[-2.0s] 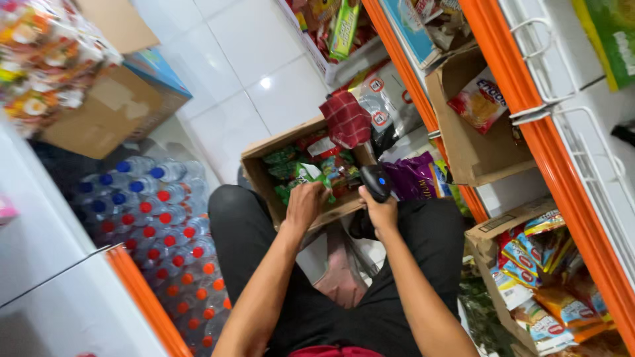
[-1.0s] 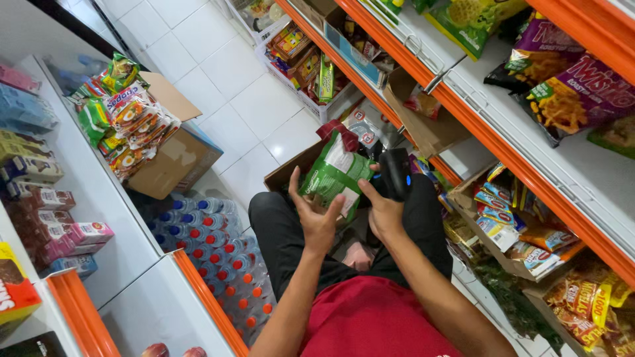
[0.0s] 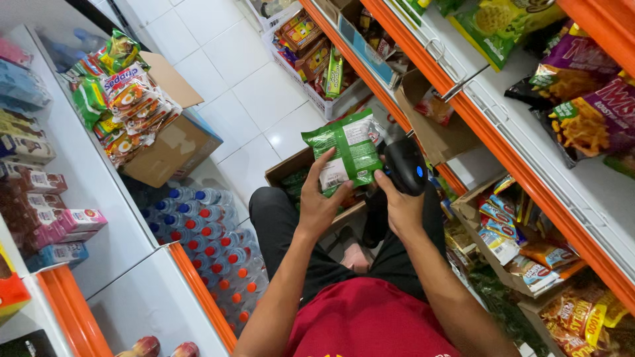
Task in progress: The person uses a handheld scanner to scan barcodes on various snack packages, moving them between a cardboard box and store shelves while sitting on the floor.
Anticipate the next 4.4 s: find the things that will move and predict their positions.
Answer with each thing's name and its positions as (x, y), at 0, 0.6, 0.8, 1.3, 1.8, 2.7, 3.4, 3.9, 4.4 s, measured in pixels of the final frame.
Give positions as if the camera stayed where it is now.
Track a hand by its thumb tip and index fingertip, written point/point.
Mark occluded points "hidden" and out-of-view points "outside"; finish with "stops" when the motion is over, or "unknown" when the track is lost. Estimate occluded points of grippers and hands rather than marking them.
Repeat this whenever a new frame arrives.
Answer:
black handheld barcode scanner: (406, 167) (378, 189) (368, 194) (367, 195) (398, 176) (457, 127) outside outside outside
green Zakzaku snack bag: (345, 151) (347, 142) (348, 141) (344, 140) (346, 146) (427, 92) outside outside outside
left hand: (351, 184)/(333, 151) (351, 177)/(336, 136) (355, 172)/(339, 135) (352, 174)/(338, 134) (341, 167)/(339, 147) (409, 122)/(400, 87) outside outside outside
right hand: (377, 175)/(386, 158) (365, 206)/(366, 204) (355, 213)/(361, 205) (354, 215)/(362, 209) (380, 191)/(383, 187) (422, 136)/(425, 124) (581, 29)/(605, 7) outside outside

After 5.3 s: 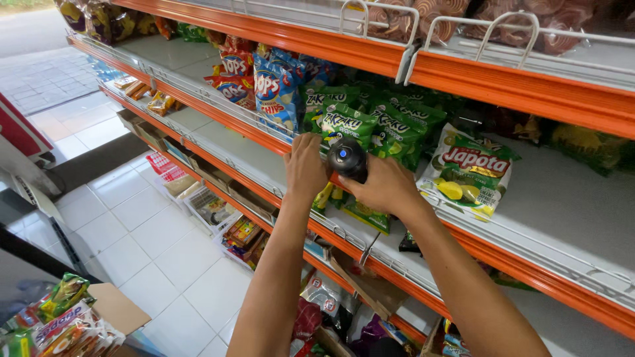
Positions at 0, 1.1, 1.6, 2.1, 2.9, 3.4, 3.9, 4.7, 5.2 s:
black handheld barcode scanner: (347, 160) outside outside outside outside outside outside outside (374, 356)
left hand: (325, 159)/(320, 137) outside outside outside outside outside outside outside outside
right hand: (342, 181)/(354, 166) outside outside outside outside outside outside outside outside

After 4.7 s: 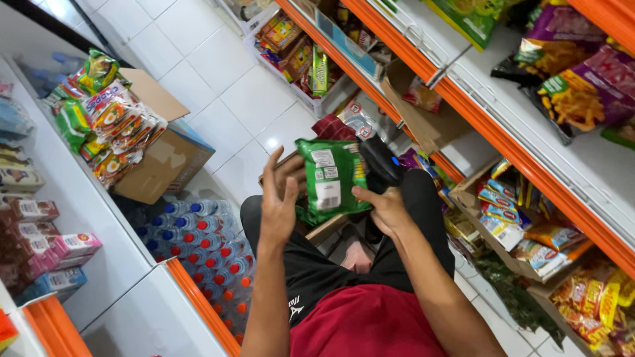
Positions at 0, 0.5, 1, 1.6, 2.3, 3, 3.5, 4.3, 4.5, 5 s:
black handheld barcode scanner: (381, 163) (411, 157) (400, 156) (398, 159) (400, 158) (350, 203) (435, 147) outside outside outside
green Maxi Corn snack bag: (332, 178) (349, 169) (340, 170) (340, 174) (315, 160) (311, 144) (358, 161) (588, 110) outside outside
left hand: (302, 181)/(282, 148) (343, 210)/(342, 177) (332, 210)/(327, 174) (334, 211)/(329, 176) (331, 199)/(310, 156) (333, 182)/(309, 143) (337, 185)/(338, 167) (533, 166)/(542, 101) outside outside
right hand: (356, 193)/(358, 167) (374, 189)/(386, 155) (368, 189)/(380, 154) (367, 192)/(379, 153) (376, 171)/(379, 155) (339, 224)/(345, 202) (408, 167)/(413, 156) (605, 162)/outside outside outside

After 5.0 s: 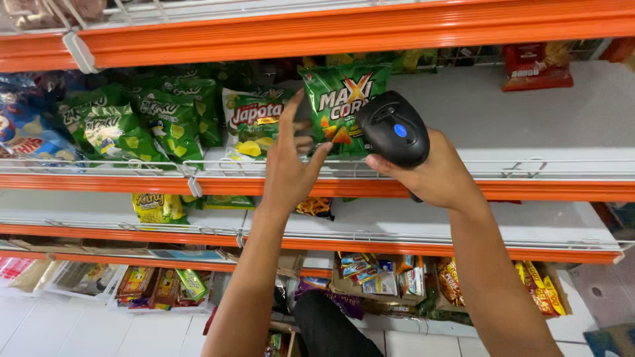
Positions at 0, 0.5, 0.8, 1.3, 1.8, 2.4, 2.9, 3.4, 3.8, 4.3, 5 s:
black handheld barcode scanner: (393, 130) (399, 128) (385, 138) (370, 166) (271, 324) (293, 356) (291, 351) (286, 355) (291, 353) (284, 346) (290, 346)
green Maxi Corn snack bag: (344, 108) (350, 123) (350, 116) (353, 113) hidden hidden hidden hidden hidden hidden hidden
open cardboard box of snacks: (278, 339) (278, 339) (278, 339) (278, 339) (278, 339) outside outside outside stops
left hand: (333, 147)/(296, 94) (330, 138)/(318, 121) (339, 140)/(329, 143) (320, 185)/(315, 163) (262, 355)/(253, 344) outside outside outside outside outside outside
right hand: (372, 163)/(380, 146) (377, 160)/(383, 148) (368, 168)/(383, 160) (341, 199)/(349, 182) (266, 352)/(262, 334) outside outside outside outside outside outside/(280, 354)

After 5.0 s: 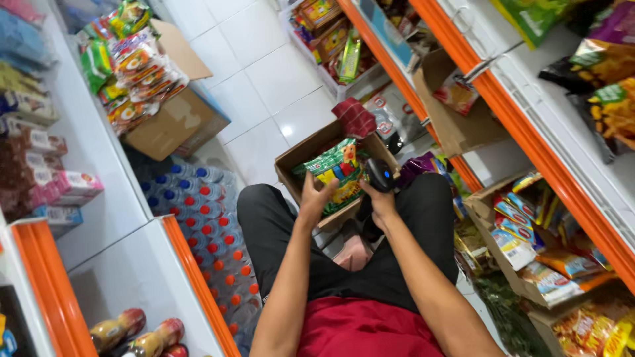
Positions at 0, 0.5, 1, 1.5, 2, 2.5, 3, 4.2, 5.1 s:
black handheld barcode scanner: (379, 176) (397, 175) (380, 159) (378, 164) (400, 149) (399, 149) (389, 150) (361, 168) (373, 157)
green and yellow Miko snack bag: (333, 175) (336, 164) (346, 170) (335, 160) (350, 149) (347, 156) (343, 166) (300, 138) (329, 174)
left hand: (333, 177)/(323, 159) (328, 163)/(323, 157) (329, 165)/(330, 158) (336, 170)/(335, 159) (348, 197)/(337, 151) (339, 186)/(332, 152) (329, 178)/(312, 155) (310, 157)/(302, 148) (338, 188)/(324, 157)
right hand: (361, 182)/(365, 172) (388, 176)/(378, 173) (357, 167)/(364, 160) (361, 179)/(369, 167) (374, 164)/(385, 150) (375, 167)/(384, 153) (371, 172)/(377, 155) (347, 191)/(355, 180) (356, 181)/(363, 164)

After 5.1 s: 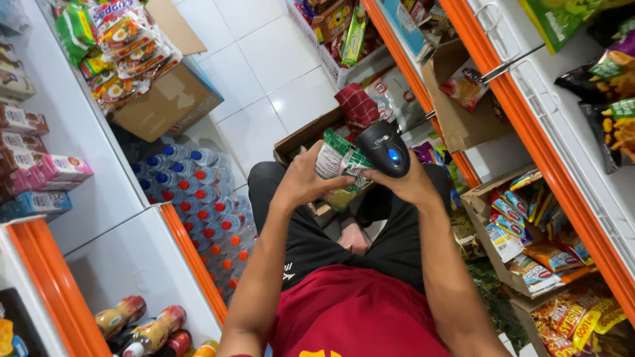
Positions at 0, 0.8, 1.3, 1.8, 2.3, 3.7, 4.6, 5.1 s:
black handheld barcode scanner: (384, 149) (400, 146) (407, 149) (405, 149) (396, 152) (356, 179) (510, 150) outside
green and yellow Miko snack bag: (343, 169) (345, 171) (347, 177) (342, 184) (325, 163) (317, 158) (431, 145) outside
left hand: (349, 181)/(334, 148) (349, 159)/(341, 155) (341, 159)/(340, 157) (334, 165)/(338, 163) (316, 149)/(318, 152) (309, 146)/(311, 142) (405, 183)/(385, 96) outside
right hand: (366, 173)/(373, 156) (370, 162)/(380, 145) (375, 161)/(386, 152) (373, 166)/(385, 157) (377, 167)/(379, 163) (339, 193)/(348, 182) (450, 168)/(489, 125) outside

